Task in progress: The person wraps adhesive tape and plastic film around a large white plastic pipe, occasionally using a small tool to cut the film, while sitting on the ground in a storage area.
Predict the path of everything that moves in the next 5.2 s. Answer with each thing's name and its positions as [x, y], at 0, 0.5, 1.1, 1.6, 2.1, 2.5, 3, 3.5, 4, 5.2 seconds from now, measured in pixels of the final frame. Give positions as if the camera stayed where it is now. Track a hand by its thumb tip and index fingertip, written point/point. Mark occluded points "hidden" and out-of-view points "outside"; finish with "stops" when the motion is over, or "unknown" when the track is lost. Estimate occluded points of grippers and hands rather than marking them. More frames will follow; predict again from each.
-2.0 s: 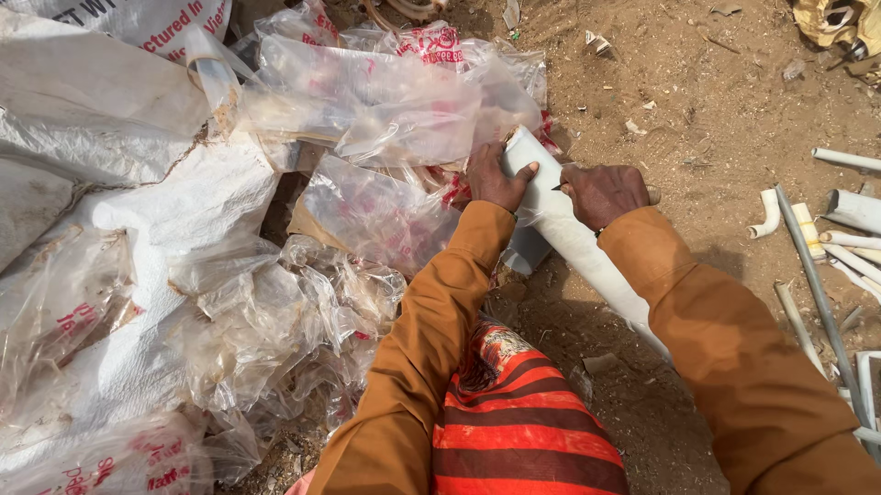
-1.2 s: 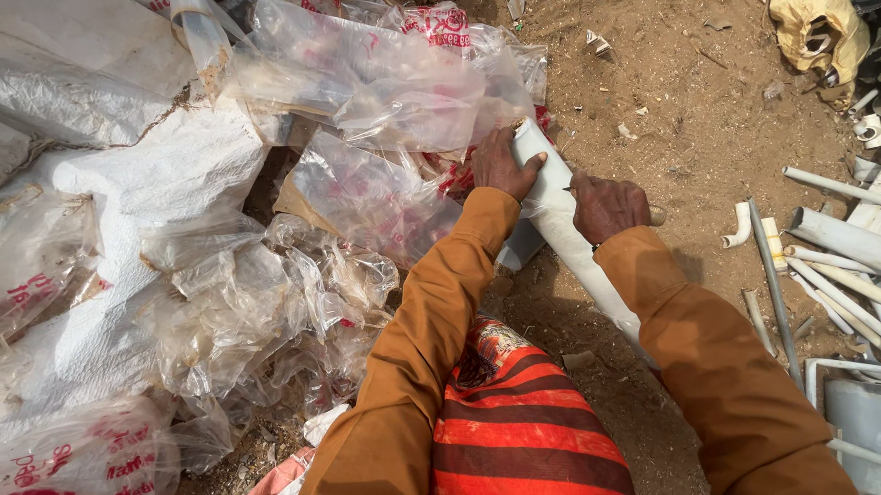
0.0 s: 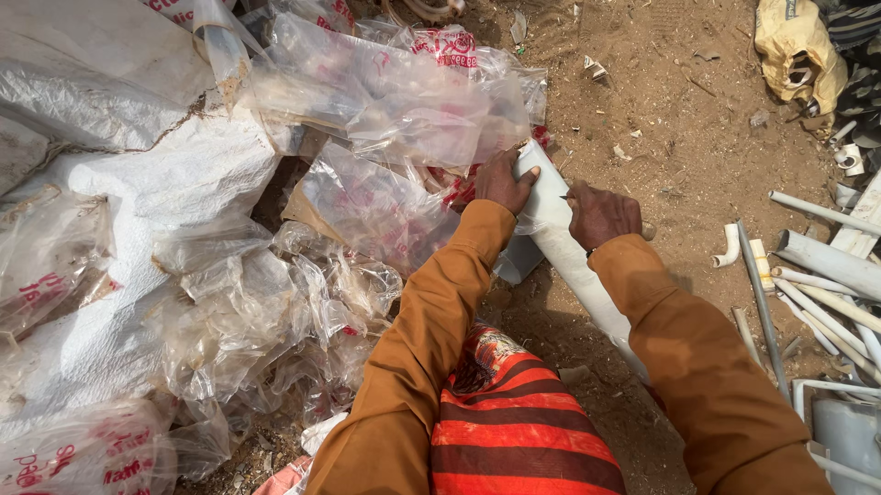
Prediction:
large white pipe with red band: [595, 289] [579, 276] [654, 363] [650, 362] [637, 364] [640, 370] [628, 373] [623, 371] [628, 381] [676, 328]
small knife with wooden handle: [606, 216] [616, 227] [606, 291] [576, 296] [568, 300] [574, 307] [584, 377] [573, 377] [610, 415] [632, 368]
left hand: [535, 170]/[519, 149] [535, 170]/[515, 151] [564, 248]/[579, 239] [553, 260]/[560, 255] [558, 264]/[560, 261] [569, 283]/[593, 273] [547, 286]/[559, 275] [551, 283]/[552, 273] [548, 277]/[568, 270] [491, 315]/[539, 254]
right hand: [575, 200]/[577, 197] [593, 217]/[591, 211] [581, 281]/[601, 262] [569, 297]/[577, 286] [572, 294]/[573, 286] [566, 307]/[577, 281] [590, 353]/[601, 349] [581, 368]/[591, 362] [664, 415]/[641, 416] [686, 355]/[654, 342]

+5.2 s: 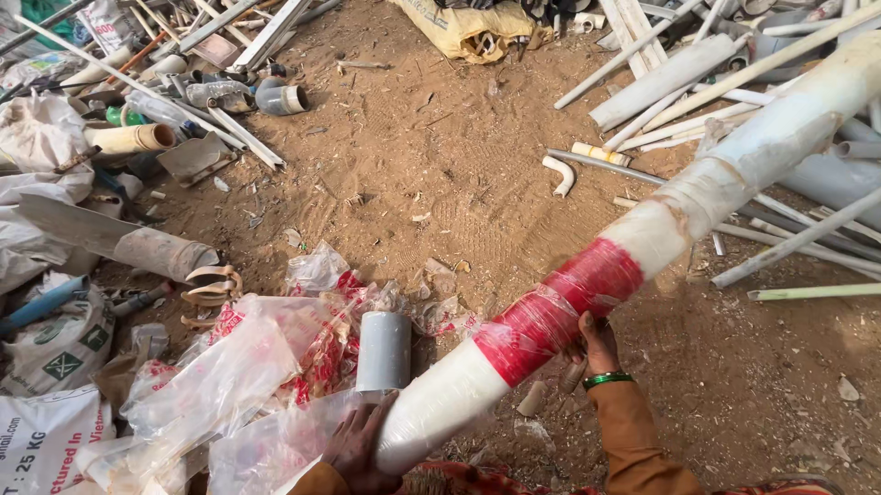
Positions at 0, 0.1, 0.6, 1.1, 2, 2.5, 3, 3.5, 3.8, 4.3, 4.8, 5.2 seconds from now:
large white pipe with red band: [578, 292] [546, 294] [425, 295] [433, 263] [466, 272] [454, 308] [480, 331] [438, 326] [434, 322] [426, 360] [418, 350] [419, 350]
small knife with wooden handle: [571, 371] [543, 373] [454, 352] hidden hidden hidden [468, 420] outside outside outside outside outside
short grey pipe piece: [384, 351] [384, 351] [384, 351] [384, 351] [468, 382] [451, 422] stops
left hand: [391, 480]/[389, 392] [375, 491]/[364, 411] outside/[302, 422] [340, 445]/[326, 364] [391, 475]/[365, 389] outside/[360, 441] outside/[233, 476] outside outside outside outside outside
right hand: [587, 319]/[576, 322] [550, 316]/[539, 319] [435, 296]/[440, 309] [413, 400]/[438, 366] [490, 366]/[481, 352] [509, 409]/[524, 369] [454, 425]/[466, 424] [481, 484]/[480, 489] outside outside outside outside

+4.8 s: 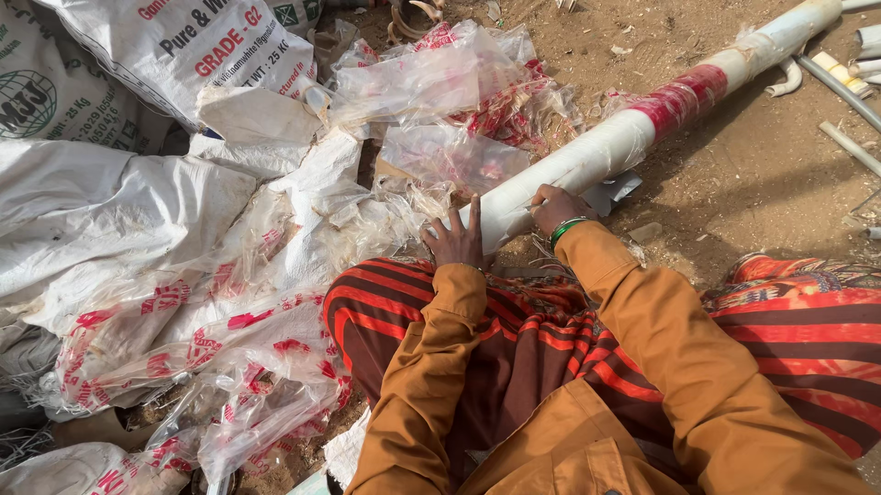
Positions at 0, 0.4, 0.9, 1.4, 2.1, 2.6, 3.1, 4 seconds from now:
large white pipe with red band: [658, 113] [664, 109] [651, 106] [656, 100] [662, 100] [683, 111] [696, 121] [617, 76]
small knife with wooden handle: [540, 209] [555, 226] [576, 211] [531, 186] [565, 190] [587, 193] stops
left hand: [492, 262]/[472, 197] [493, 253]/[487, 188] [531, 199]/[526, 198] [484, 242]/[451, 179] [483, 245]/[452, 195] [491, 255]/[465, 200] [512, 271]/[484, 225] [505, 271]/[483, 250]
right hand: [536, 209]/[537, 204] [552, 234]/[556, 225] [573, 209]/[570, 199] [540, 190]/[526, 182] [527, 201]/[520, 194] [565, 186]/[589, 195] [582, 202]/[579, 214] [557, 188]/[568, 179]

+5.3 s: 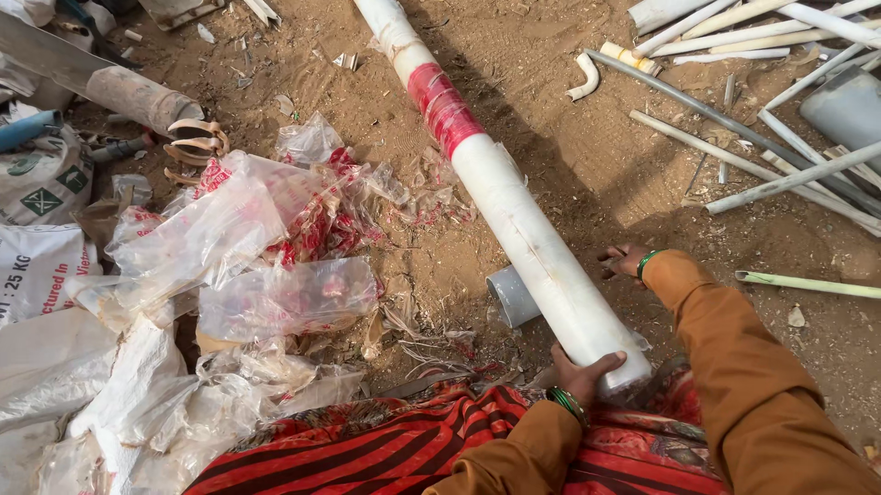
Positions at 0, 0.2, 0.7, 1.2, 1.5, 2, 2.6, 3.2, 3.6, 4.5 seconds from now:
large white pipe with red band: [471, 151] [469, 159] [485, 176] [514, 213] [517, 214] [553, 242] [551, 242] [551, 232] [554, 241] [527, 205]
small knife with wooden handle: [615, 257] [624, 249] [605, 268] [653, 337] [632, 308] [678, 338] [672, 316] [663, 300] [677, 328] [677, 305]
left hand: [621, 351]/[574, 334] [620, 348]/[572, 335] [632, 380]/[547, 301] [649, 356]/[560, 292] [643, 356]/[563, 288] [651, 359]/[567, 291] [658, 366]/[575, 293] [663, 375]/[578, 297] [662, 370]/[578, 296] [644, 366]/[573, 287]
right hand: [601, 265]/[615, 255] [599, 260]/[617, 248] [591, 267]/[582, 265] [620, 326]/[618, 313] [621, 308]/[619, 293] [641, 331]/[637, 322] [632, 311]/[625, 303] [624, 294]/[618, 283] [636, 319]/[634, 313] [649, 319]/[665, 299]

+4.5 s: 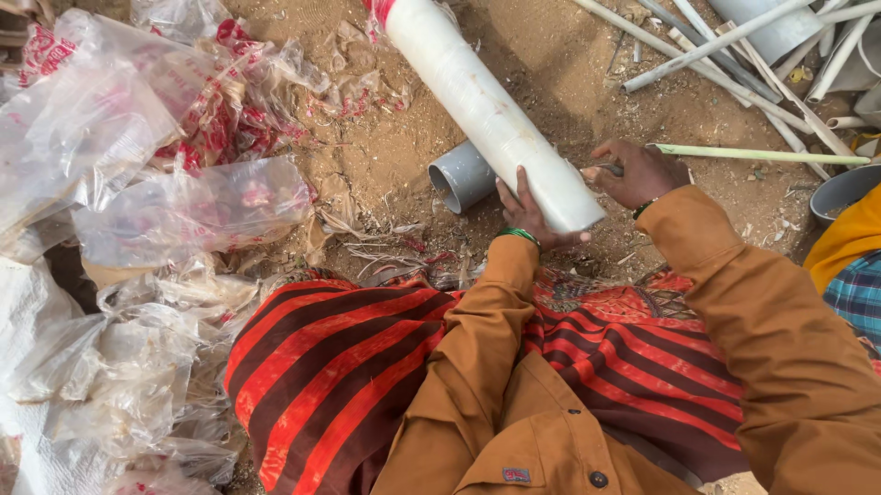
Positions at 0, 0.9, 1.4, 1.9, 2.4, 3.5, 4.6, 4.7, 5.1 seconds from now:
large white pipe with red band: [461, 83] [411, 20] [397, 15] [425, 9] outside [406, 10] [373, 15] stops
small knife with wooden handle: [614, 169] [552, 142] [545, 166] [538, 168] [533, 167] [530, 172] [556, 196] [553, 190] [533, 189]
left hand: [579, 233]/[513, 169] [509, 142]/[454, 128] [492, 150]/[434, 135] [540, 179]/[529, 146] [573, 208]/[547, 151] [514, 156]/[501, 150] [479, 155]/[463, 128] [475, 145]/[465, 126] [473, 133]/[472, 132]
right hand: [591, 185]/[602, 166] [537, 138]/[542, 137] [535, 165]/[545, 160] [531, 165]/[533, 194] [515, 173]/[515, 178] [515, 181]/[546, 165] [567, 152]/[546, 172] [568, 154]/[547, 167] [536, 153]/[524, 174]

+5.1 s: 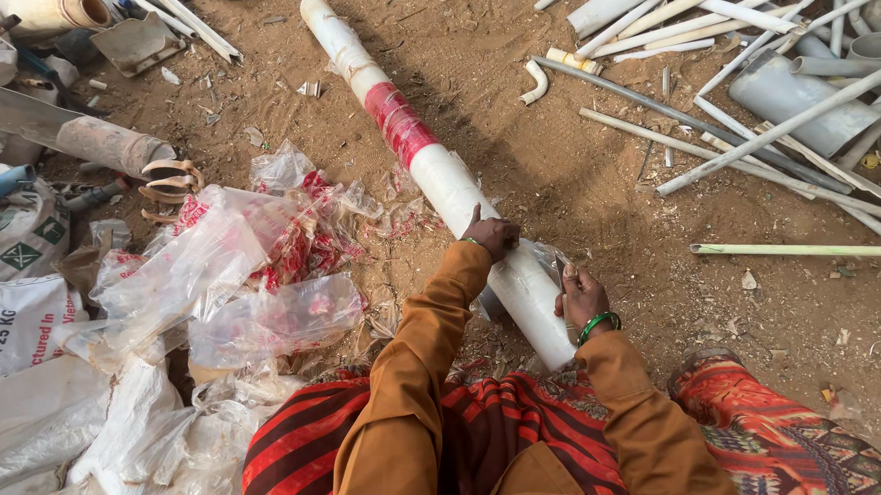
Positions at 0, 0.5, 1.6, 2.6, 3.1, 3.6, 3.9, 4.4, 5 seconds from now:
large white pipe with red band: [427, 162] [424, 148] [424, 159] [424, 148] [425, 149] [429, 153] [438, 150] [450, 141] [445, 148]
small knife with wooden handle: [567, 300] [533, 292] [559, 298] [551, 263] [542, 248] [589, 279] [555, 249] [557, 203] hidden
clear plastic film: [542, 258] [551, 260] [534, 244] [541, 237] [526, 232] [550, 252] [532, 240] [525, 226] [539, 249]
left hand: [511, 245]/[512, 243] [522, 214]/[521, 211] [505, 213]/[505, 209] [513, 208]/[519, 204] [510, 208]/[515, 200] [508, 210]/[518, 200] [513, 226]/[520, 198] [534, 249]/[504, 211] [519, 243]/[503, 215]
right hand: [567, 266]/[560, 284] [524, 290]/[532, 290] [552, 278]/[542, 272] [552, 266]/[553, 257] [532, 243]/[534, 236] [592, 290]/[590, 275] [535, 249]/[549, 243] [545, 216]/[564, 198] [559, 268]/[560, 269]

